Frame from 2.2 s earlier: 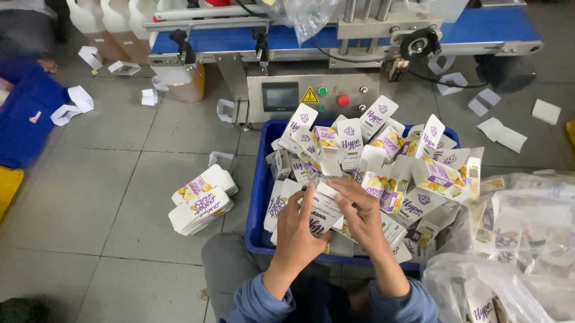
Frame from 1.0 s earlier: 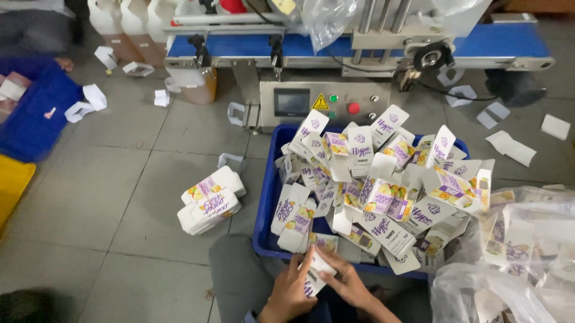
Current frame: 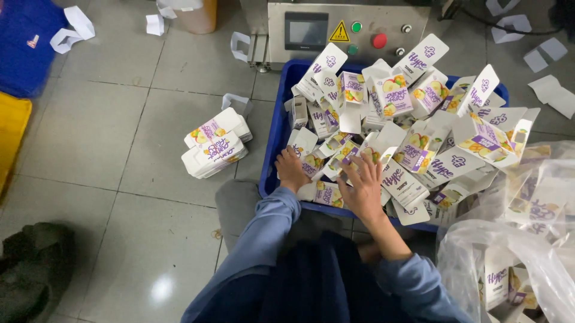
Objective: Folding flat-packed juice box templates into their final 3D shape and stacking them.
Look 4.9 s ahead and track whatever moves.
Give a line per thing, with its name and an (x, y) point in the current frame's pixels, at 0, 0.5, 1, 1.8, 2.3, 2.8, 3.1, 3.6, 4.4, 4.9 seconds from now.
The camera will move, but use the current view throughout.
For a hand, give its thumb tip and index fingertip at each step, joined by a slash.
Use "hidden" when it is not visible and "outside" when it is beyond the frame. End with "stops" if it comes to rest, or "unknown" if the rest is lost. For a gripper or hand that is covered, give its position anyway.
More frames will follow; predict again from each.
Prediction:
white and purple juice carton: (304, 157) (314, 159) (318, 160) (345, 168) (327, 143) (348, 163) (350, 175) (349, 178) (346, 174) (343, 172)
left hand: (306, 176)/(290, 148) (313, 171)/(308, 156) (338, 166)/(321, 159) (302, 154)/(326, 142) (344, 163)/(326, 131) (353, 177)/(321, 131) (355, 184)/(341, 160) (358, 182)/(330, 144) (350, 194)/(336, 139) (351, 194)/(333, 133)
right hand: (340, 176)/(340, 164) (324, 170)/(324, 156) (358, 167)/(354, 159) (348, 175)/(356, 156) (348, 178)/(355, 154) (356, 169)/(371, 133) (365, 171)/(360, 165) (362, 162)/(381, 146) (353, 153)/(353, 141) (356, 154)/(346, 138)

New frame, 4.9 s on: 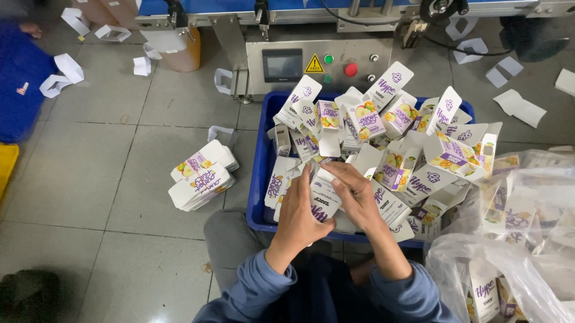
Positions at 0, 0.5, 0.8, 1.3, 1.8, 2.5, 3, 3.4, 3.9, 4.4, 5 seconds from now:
white and purple juice carton: (323, 196) (326, 198) (326, 201) (311, 210) (443, 118) (419, 87) stops
white and purple juice carton: (283, 184) (283, 184) (283, 184) (283, 184) (283, 184) (283, 184) (296, 180) (292, 181) (283, 176) (312, 192) (302, 196)
left hand: (332, 218)/(308, 161) (335, 221)/(311, 159) (338, 222)/(313, 158) (330, 230)/(305, 177) (288, 195)/(271, 173) (294, 201)/(271, 180) (281, 191)/(277, 188) (293, 195)/(271, 184) (281, 185)/(274, 180) (312, 198)/(320, 186) (328, 218)/(305, 177)
right hand: (332, 179)/(321, 164) (325, 186)/(320, 165) (325, 187)/(317, 171) (328, 208)/(326, 190) (433, 148)/(460, 134) (341, 202)/(339, 196) (313, 224)/(313, 220) (306, 232)/(305, 226) (310, 220)/(309, 210) (333, 192)/(334, 178) (315, 223)/(307, 182)

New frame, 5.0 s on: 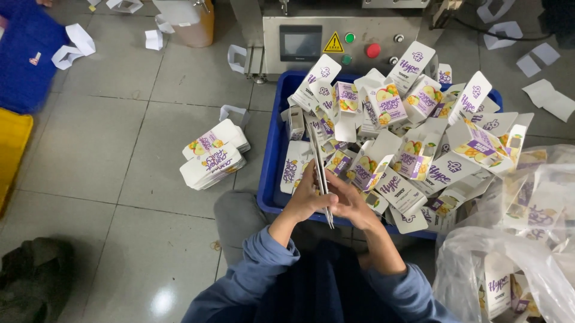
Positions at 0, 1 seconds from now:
white and purple juice carton: (321, 175) (265, 161)
left hand: (343, 200)/(321, 158) (281, 166)/(269, 155)
right hand: (329, 204)/(322, 163) (309, 179)/(311, 163)

